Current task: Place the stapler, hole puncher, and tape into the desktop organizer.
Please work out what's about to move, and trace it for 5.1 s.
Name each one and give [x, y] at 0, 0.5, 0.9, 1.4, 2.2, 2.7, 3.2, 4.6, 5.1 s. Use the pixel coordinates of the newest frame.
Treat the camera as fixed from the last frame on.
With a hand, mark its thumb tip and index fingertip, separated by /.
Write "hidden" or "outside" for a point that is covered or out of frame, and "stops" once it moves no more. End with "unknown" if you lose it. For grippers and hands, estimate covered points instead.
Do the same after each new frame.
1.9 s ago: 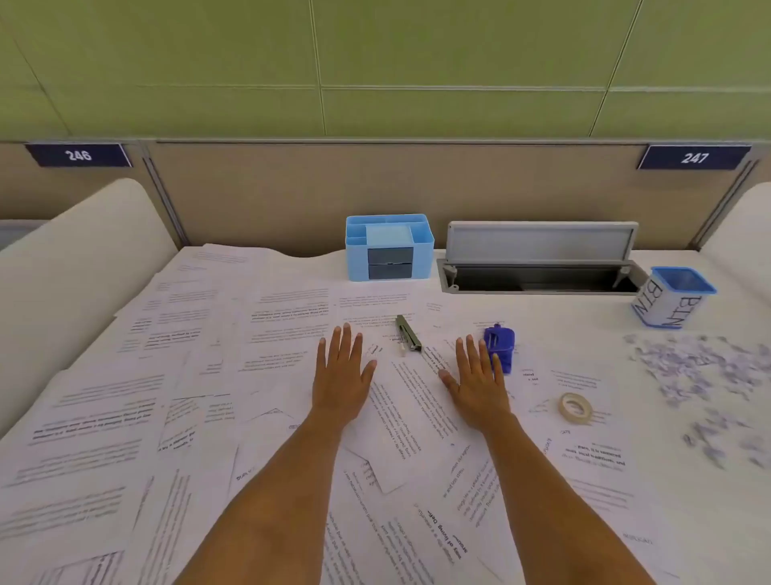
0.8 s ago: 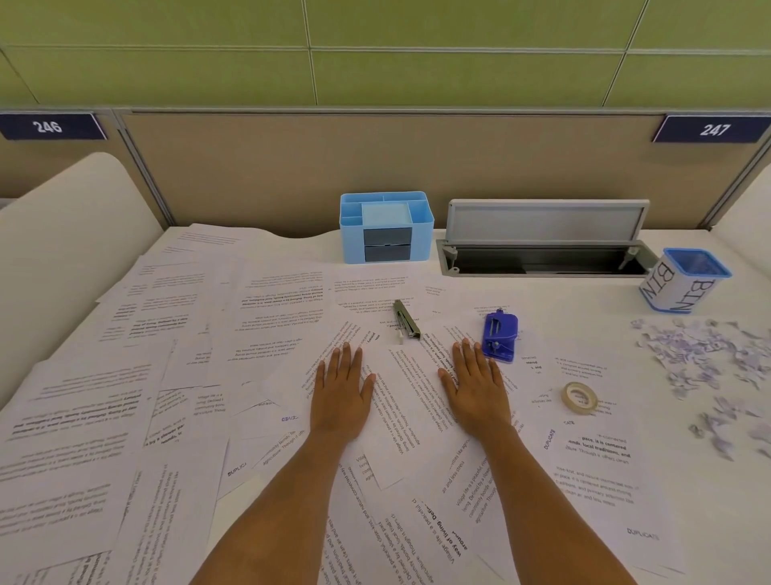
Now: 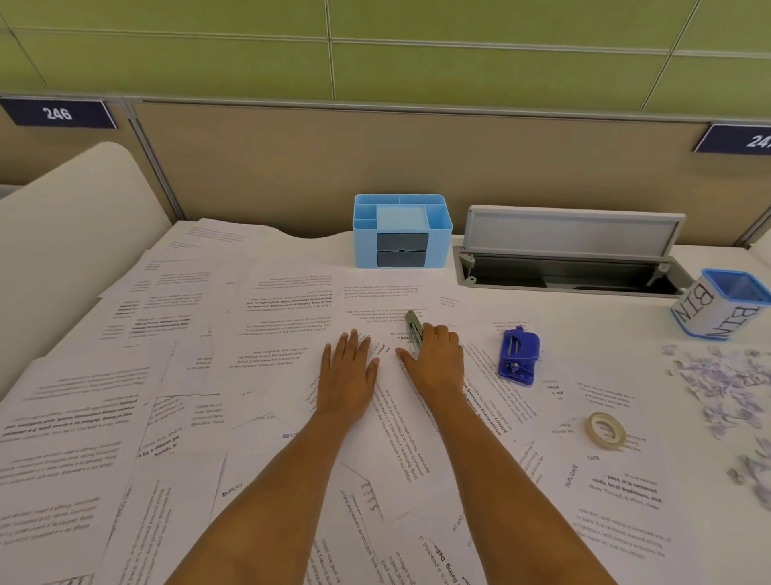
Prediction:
small green metal stapler: [414, 327] [421, 313] [403, 213] [367, 212] [366, 219] stops
blue hole puncher: [519, 355] [519, 355] [519, 355] [519, 355] [519, 355] [519, 355] [519, 355] [503, 304] [464, 216]
left hand: [373, 354]/[364, 327] [366, 333]/[356, 310] [361, 312]/[353, 293] [357, 313]/[347, 292] [356, 311]/[347, 290] [358, 312]/[349, 290] [392, 351]/[382, 325] [421, 372]/[405, 343] [401, 326]/[388, 301]
right hand: [400, 342]/[426, 321] [418, 312]/[435, 298] [401, 204]/[416, 194] [361, 209]/[372, 197] [355, 216]/[372, 201] [382, 228]/[395, 214] [468, 308]/[490, 288] [492, 293]/[514, 291] [452, 211]/[479, 205]

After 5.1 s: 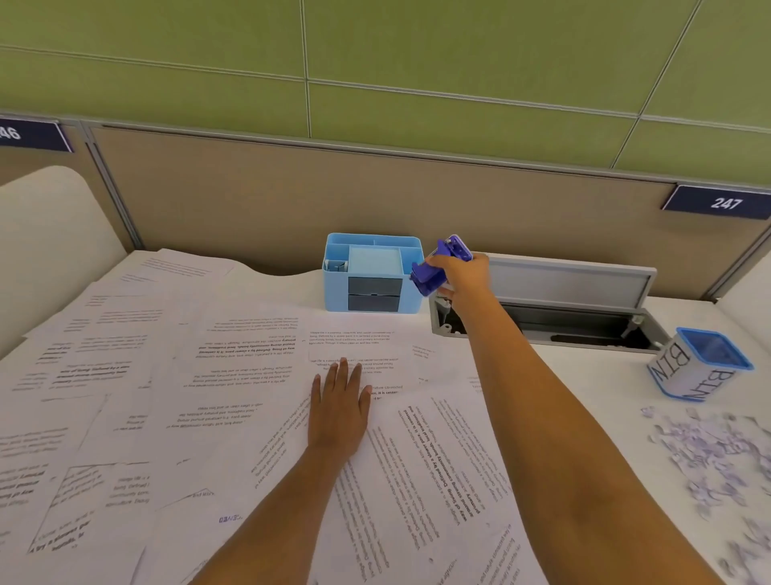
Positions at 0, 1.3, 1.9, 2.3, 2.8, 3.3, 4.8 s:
blue hole puncher: [438, 265] [411, 251] [407, 265] [413, 267] stops
left hand: [367, 382]/[356, 352] [359, 365]/[351, 371] [358, 366]/[352, 371] [358, 366]/[350, 374] [383, 430]/[366, 387] [392, 499]/[377, 451] [363, 392]/[353, 361]
right hand: [426, 260]/[454, 254] [407, 250]/[421, 240] [414, 256]/[425, 253] [421, 263]/[432, 254] [477, 363]/[492, 337] [552, 488]/[569, 454] [421, 299]/[437, 277]

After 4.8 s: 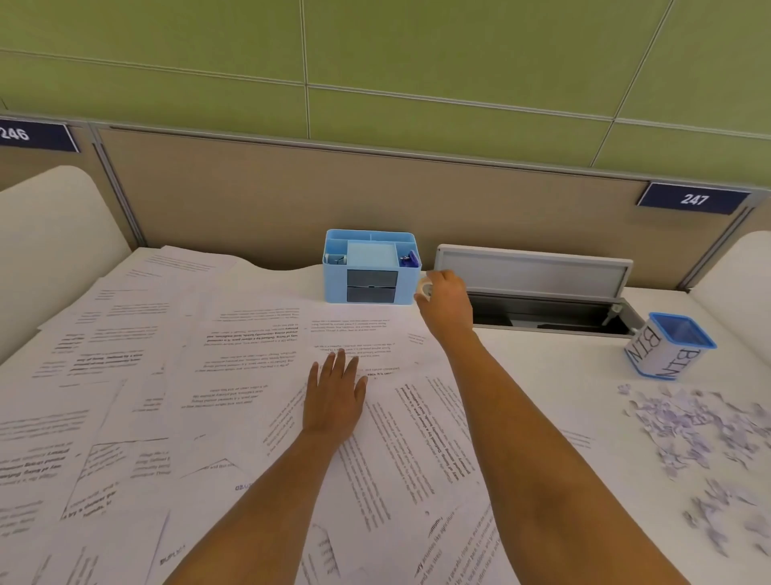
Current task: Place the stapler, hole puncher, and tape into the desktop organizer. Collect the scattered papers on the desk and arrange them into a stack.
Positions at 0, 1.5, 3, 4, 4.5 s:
roll of beige tape: [426, 288] [375, 254] stops
stack of printed papers: hidden hidden [571, 554] [673, 392] [491, 378]
left hand: [364, 372]/[354, 346] [339, 359]/[330, 336] [428, 554]/[406, 502] [479, 441]/[461, 429] [423, 382]/[421, 360]
right hand: [416, 287]/[431, 268] [389, 293]/[403, 271] [578, 534]/[631, 532] outside [562, 384]/[558, 373]

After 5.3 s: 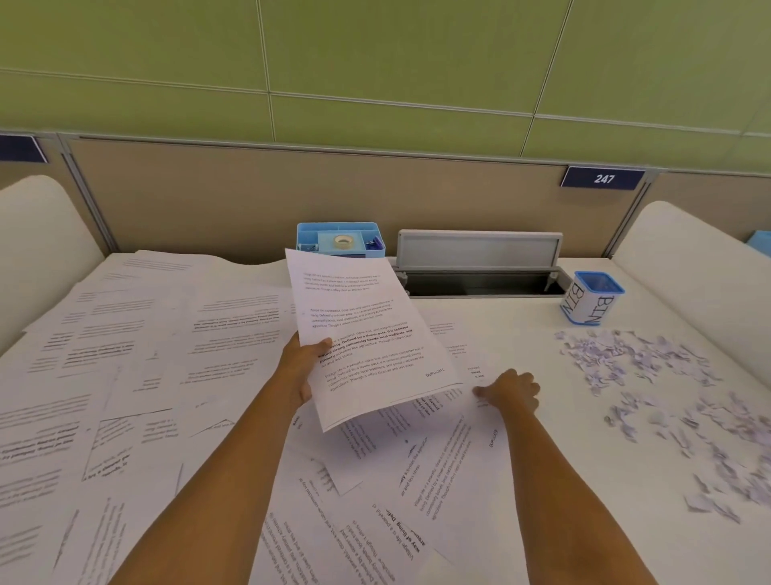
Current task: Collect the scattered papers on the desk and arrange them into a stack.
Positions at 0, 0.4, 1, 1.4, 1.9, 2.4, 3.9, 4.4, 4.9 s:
stack of printed papers: [367, 338] [375, 342] [363, 352] [353, 358] [380, 381] [382, 369] [337, 300] [314, 288] [301, 289]
printed paper sheet: [455, 352] [457, 350] [489, 319] [412, 291] [391, 372] [382, 367] [336, 300] [312, 288] [298, 289]
printed paper sheet: [36, 452] [36, 452] [36, 452] [36, 452] [36, 452] [36, 452] [36, 452] [36, 452] [24, 465]
left hand: [334, 344]/[329, 327] [341, 347]/[337, 331] [322, 336]/[323, 329] [325, 342]/[330, 336] [342, 349]/[354, 358] [326, 324]/[347, 332] [262, 315]/[261, 307] [147, 375]/[95, 377] [148, 371]/[133, 382]
right hand: [477, 388]/[508, 380] [471, 390]/[495, 382] [527, 273]/[524, 261] [401, 231]/[393, 227] [340, 320]/[322, 290] [421, 339]/[424, 334] [368, 316]/[377, 306] [340, 304]/[355, 295] [328, 306]/[341, 295]

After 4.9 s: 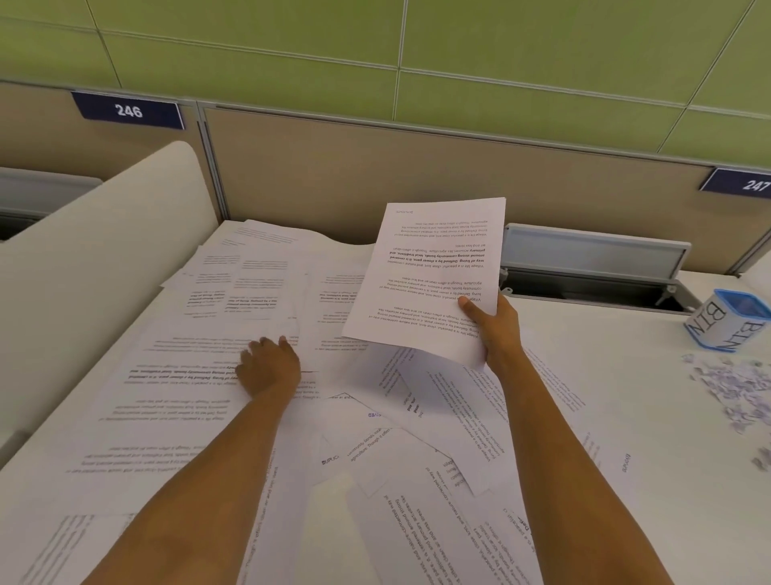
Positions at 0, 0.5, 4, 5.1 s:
stack of printed papers: [431, 277] [420, 272] [396, 314] [378, 313]
printed paper sheet: [169, 410] [151, 397] [396, 315] [378, 315]
left hand: [277, 340]/[259, 347] [200, 361]/[174, 354] [340, 284]/[349, 277] [430, 271]/[410, 250]
right hand: [459, 298]/[471, 289] [448, 291]/[461, 280] [451, 319]/[443, 316] [439, 323]/[432, 314]

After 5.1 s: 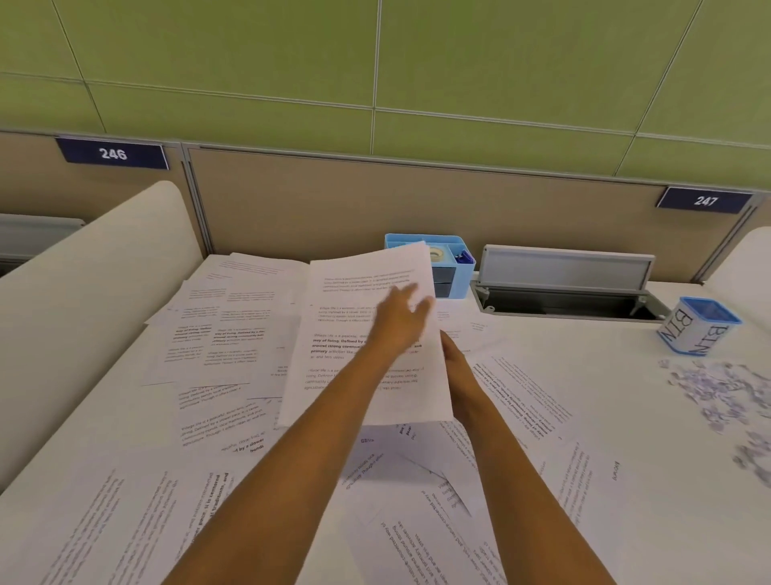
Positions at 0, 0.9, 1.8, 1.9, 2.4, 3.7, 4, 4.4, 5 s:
stack of printed papers: [365, 338] [393, 315] [422, 308] [434, 309] [419, 328] [445, 356] [455, 321] [448, 333] [478, 430]
printed paper sheet: [365, 338] [393, 315] [422, 308] [434, 309] [419, 328] hidden hidden hidden hidden
printed paper sheet: [506, 404] [506, 404] [500, 422] [507, 417] [574, 350] [509, 355] [536, 322] [525, 334] hidden
printed paper sheet: [575, 482] [575, 482] [575, 482] [575, 482] [575, 482] [566, 496] [567, 496] [639, 445] [541, 340]
left hand: [413, 294]/[393, 274] [355, 326]/[351, 313] [395, 316]/[391, 301] [407, 316]/[402, 300] [397, 336]/[385, 324] [415, 372]/[405, 359] [422, 346]/[416, 337] [421, 358]/[416, 344] [433, 359]/[442, 363]
right hand: [425, 344]/[417, 335] [423, 345]/[426, 331] [528, 399]/[559, 378] [530, 398]/[556, 378] [609, 329]/[607, 323] [559, 449]/[581, 412] [561, 460]/[570, 424] [664, 377]/[649, 359] [591, 350]/[591, 336]

